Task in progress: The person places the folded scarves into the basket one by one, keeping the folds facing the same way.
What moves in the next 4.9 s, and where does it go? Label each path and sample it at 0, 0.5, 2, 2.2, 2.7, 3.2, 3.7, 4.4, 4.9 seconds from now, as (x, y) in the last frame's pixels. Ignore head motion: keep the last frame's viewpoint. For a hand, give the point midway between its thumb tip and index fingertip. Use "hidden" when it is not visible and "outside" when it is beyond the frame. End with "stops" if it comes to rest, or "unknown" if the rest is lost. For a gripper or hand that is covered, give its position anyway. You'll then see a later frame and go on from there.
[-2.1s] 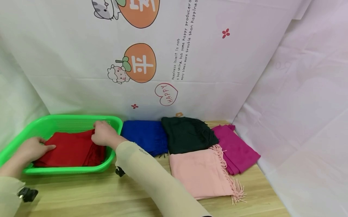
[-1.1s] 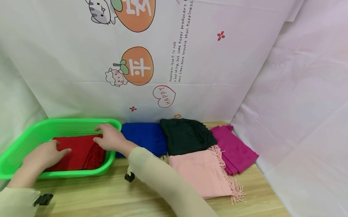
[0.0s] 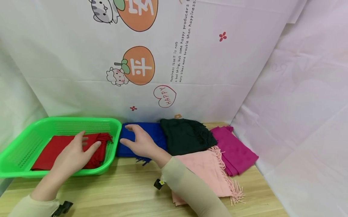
left hand: (94, 137) (105, 140) (132, 151) (138, 153) (153, 158) (163, 159) (172, 162) (179, 168) (181, 169)
right hand: (127, 133) (142, 135) (181, 144) (186, 145) (196, 148) (204, 149) (209, 151) (214, 155) (216, 159)

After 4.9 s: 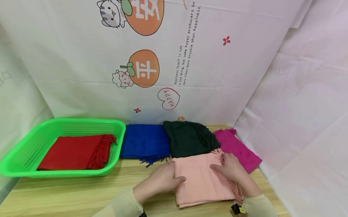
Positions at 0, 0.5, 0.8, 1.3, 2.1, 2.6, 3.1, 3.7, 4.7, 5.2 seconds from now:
right hand: (220, 161) (220, 163) (220, 164) (219, 163) (216, 164) (215, 164) (213, 164) (213, 163) (211, 163) (210, 163)

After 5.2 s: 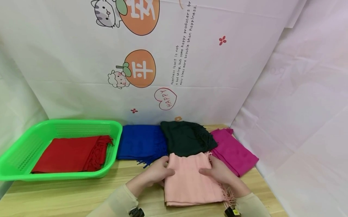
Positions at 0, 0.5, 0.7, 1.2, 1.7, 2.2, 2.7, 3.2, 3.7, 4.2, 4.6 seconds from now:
left hand: (178, 168) (176, 166) (174, 167) (170, 165) (165, 165) (161, 162) (155, 156) (148, 149) (137, 142) (128, 139) (122, 136)
right hand: (207, 163) (204, 163) (203, 162) (199, 162) (194, 163) (191, 161) (186, 157) (180, 151) (170, 145) (162, 142) (157, 139)

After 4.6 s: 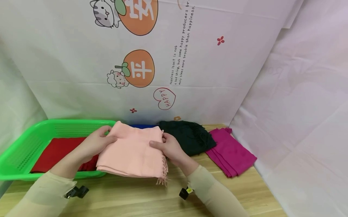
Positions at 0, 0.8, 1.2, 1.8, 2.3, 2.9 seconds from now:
left hand: (121, 135) (104, 132) (97, 132) (88, 130) (79, 129) (69, 131)
right hand: (156, 139) (140, 136) (134, 136) (127, 134) (119, 133) (112, 132)

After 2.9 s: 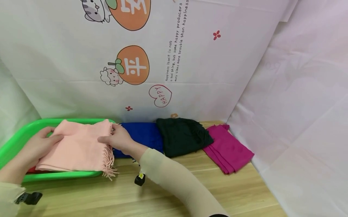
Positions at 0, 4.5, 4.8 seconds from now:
right hand: (106, 131) (93, 144) (96, 140)

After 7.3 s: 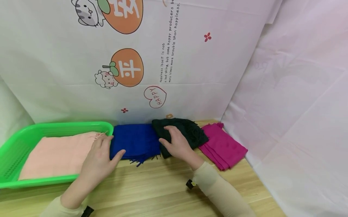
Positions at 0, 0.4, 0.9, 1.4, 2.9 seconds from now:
left hand: (122, 144) (136, 147) (157, 151) (170, 157) (200, 168)
right hand: (165, 133) (179, 131) (193, 132) (202, 132) (217, 127)

